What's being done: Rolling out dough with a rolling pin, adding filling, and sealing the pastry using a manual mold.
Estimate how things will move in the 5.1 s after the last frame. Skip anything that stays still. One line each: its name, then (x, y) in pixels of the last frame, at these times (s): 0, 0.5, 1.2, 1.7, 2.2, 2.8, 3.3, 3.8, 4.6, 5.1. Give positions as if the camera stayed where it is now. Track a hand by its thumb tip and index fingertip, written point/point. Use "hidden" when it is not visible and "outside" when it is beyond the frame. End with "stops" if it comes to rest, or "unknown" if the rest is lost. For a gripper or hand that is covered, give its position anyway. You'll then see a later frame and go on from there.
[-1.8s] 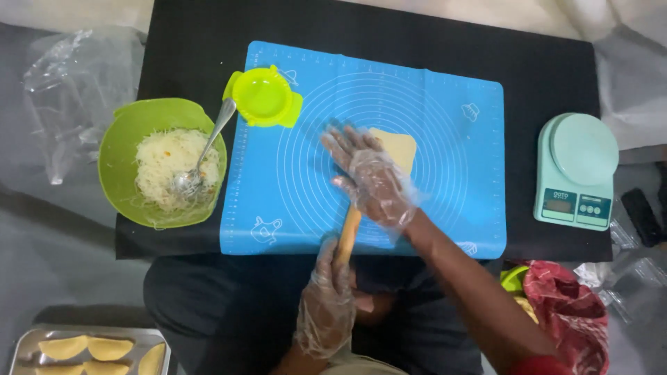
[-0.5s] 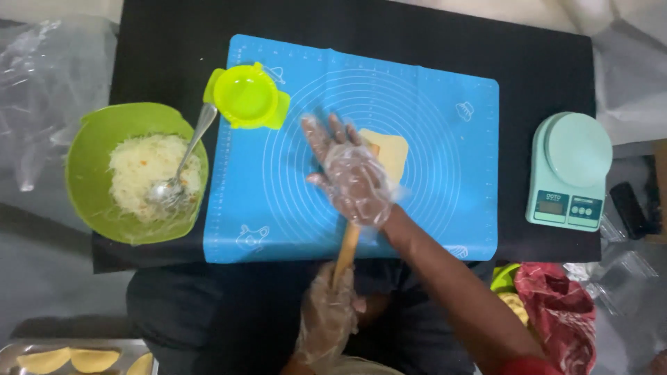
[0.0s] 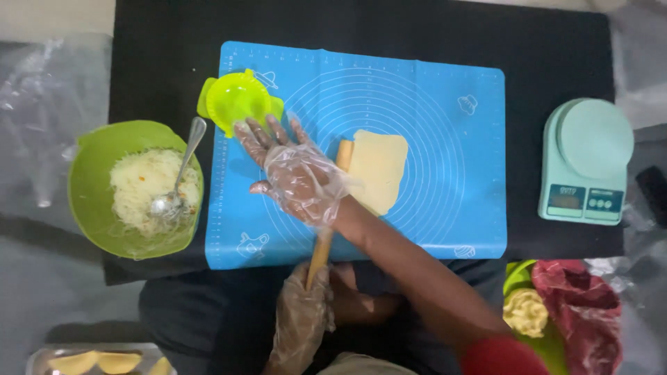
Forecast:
wooden rolling pin: (328, 217) (375, 227) (336, 211) (366, 211) (344, 209) (348, 198) (392, 186) (388, 200) (384, 232) (380, 231)
left hand: (324, 270)/(332, 279) (361, 276)/(372, 280) (333, 264)/(338, 270) (342, 269)/(356, 280) (331, 261)/(342, 272) (311, 255)/(314, 264) (354, 167)/(350, 149) (339, 196)/(349, 161) (314, 229)/(336, 197) (336, 257)/(331, 240)
right hand: (243, 194)/(238, 132) (346, 163)/(352, 116) (265, 173)/(270, 107) (357, 133)/(384, 85) (284, 155)/(300, 90) (400, 128)/(386, 90) (436, 172)/(407, 135) (414, 209)/(391, 171) (407, 264)/(385, 225) (425, 226)/(402, 188)

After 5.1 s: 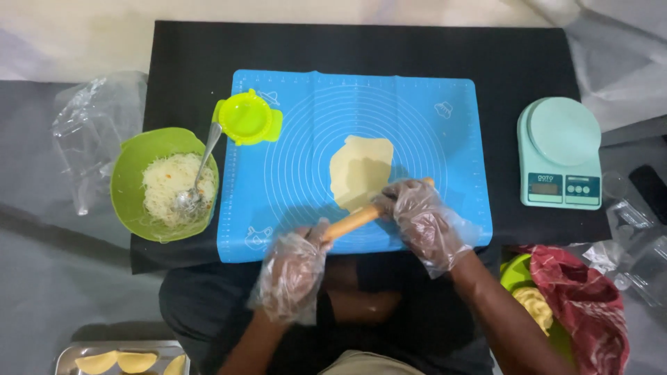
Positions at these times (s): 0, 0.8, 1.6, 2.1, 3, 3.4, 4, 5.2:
wooden rolling pin: (367, 215) (339, 199) (361, 203) (336, 196) (379, 161) (379, 179) (376, 206) (387, 167)
left hand: (330, 241)/(326, 228) (334, 249)/(322, 237) (352, 253)/(356, 258) (337, 252)/(331, 256) (343, 167)/(350, 144) (330, 187)/(345, 163) (309, 212)/(333, 186) (341, 177)/(346, 154)
right hand: (404, 205)/(383, 174) (289, 187)/(288, 137) (335, 161)/(337, 122) (272, 164)/(278, 106) (365, 185)/(356, 162) (361, 210)/(351, 186) (356, 233)/(346, 208) (373, 190)/(364, 164)

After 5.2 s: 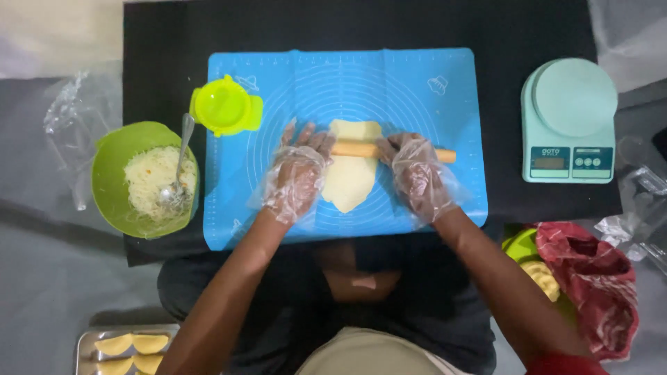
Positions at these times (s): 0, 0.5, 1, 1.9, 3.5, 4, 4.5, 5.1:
wooden rolling pin: (377, 151) (377, 197) (378, 219) (320, 183) (305, 190) (386, 182) (381, 156) (371, 105)
left hand: (330, 164)/(335, 139) (292, 191)/(311, 169) (335, 253)/(323, 223) (318, 237)/(309, 233) (292, 244)/(297, 249) (302, 214)/(324, 176) (343, 187)/(334, 140) (341, 99)/(313, 52)
right hand: (363, 175)/(353, 149) (370, 225)/(359, 196) (390, 220)/(377, 191) (263, 177)/(261, 118) (289, 133)/(269, 100) (390, 188)/(381, 167) (377, 159)/(383, 150) (379, 109)/(364, 85)

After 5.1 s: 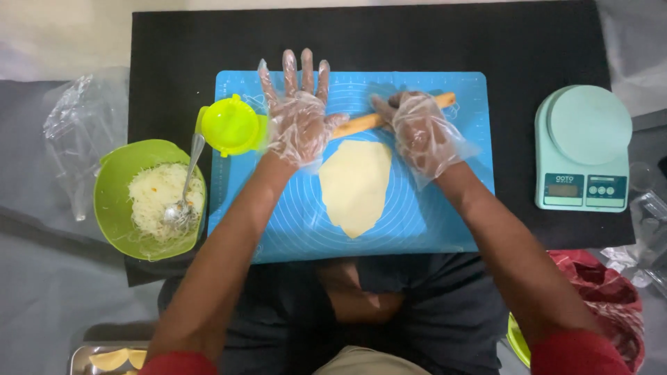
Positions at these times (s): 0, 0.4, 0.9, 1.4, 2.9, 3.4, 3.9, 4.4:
wooden rolling pin: (381, 119) (389, 162) (387, 178) (392, 199) (364, 245) (333, 233) (307, 246) (458, 164)
left hand: (351, 113)/(325, 63) (350, 188)/(347, 148) (343, 210)/(341, 171) (351, 234)/(347, 197) (369, 280)/(377, 273) (334, 275)/(348, 272) (321, 310)/(318, 299) (268, 170)/(257, 143)
right hand: (388, 121)/(374, 97) (387, 151)/(392, 156) (382, 175)/(390, 184) (394, 192)/(397, 195) (377, 241)/(389, 229) (267, 218)/(269, 156) (294, 261)/(328, 206) (433, 156)/(455, 117)

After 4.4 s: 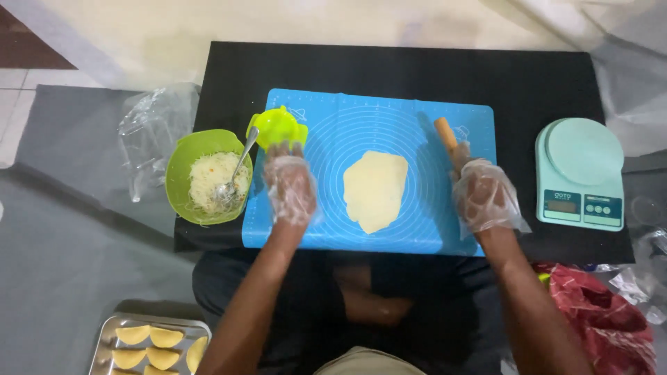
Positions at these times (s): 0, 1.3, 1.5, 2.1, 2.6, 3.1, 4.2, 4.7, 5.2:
wooden rolling pin: (465, 172) (488, 166) stops
flat dough sheet: (375, 191) (375, 191) (375, 191) (375, 191) (375, 191) (375, 190) (371, 201) (332, 162) (328, 151)
lime green pastry mold: (277, 128) (336, 146) (331, 135) (338, 134) (322, 120) stops
left hand: (302, 170)/(297, 146) (321, 142)/(314, 145) (312, 132)/(308, 134) (334, 148)/(338, 138) (327, 119)/(339, 120) (353, 153)/(366, 153) (368, 191)/(368, 190) (330, 157)/(331, 155) (318, 136)/(320, 132)
right hand: (443, 160)/(463, 131) (471, 156)/(485, 141) (469, 156)/(482, 144) (416, 159)/(420, 154) (396, 157)/(402, 162) (389, 160)/(404, 159) (391, 195)/(384, 189) (356, 159)/(344, 155) (342, 142)/(338, 133)

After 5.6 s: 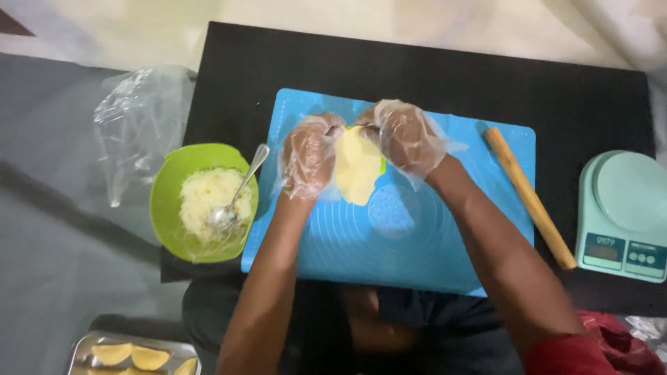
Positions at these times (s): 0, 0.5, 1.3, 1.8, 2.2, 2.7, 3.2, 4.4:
flat dough sheet: (356, 165) (349, 156) (350, 152) (350, 156) (348, 160) (348, 160) (331, 154) (344, 313)
lime green pastry mold: (379, 165) (379, 165) (379, 165) (379, 165) (379, 165) (379, 165) (311, 190) outside
left hand: (336, 127)/(342, 126) (327, 119)/(335, 113) (329, 115)/(333, 114) (324, 118)/(324, 113) (331, 150)/(336, 125) (315, 167)/(311, 136) (331, 288)/(341, 274) (308, 303)/(342, 305)
right hand: (353, 131)/(368, 130) (341, 127)/(347, 124) (340, 110)/(349, 94) (340, 115)/(347, 87) (357, 139)/(360, 100) (358, 156)/(393, 97) (317, 179)/(353, 112) (333, 373)/(341, 316)

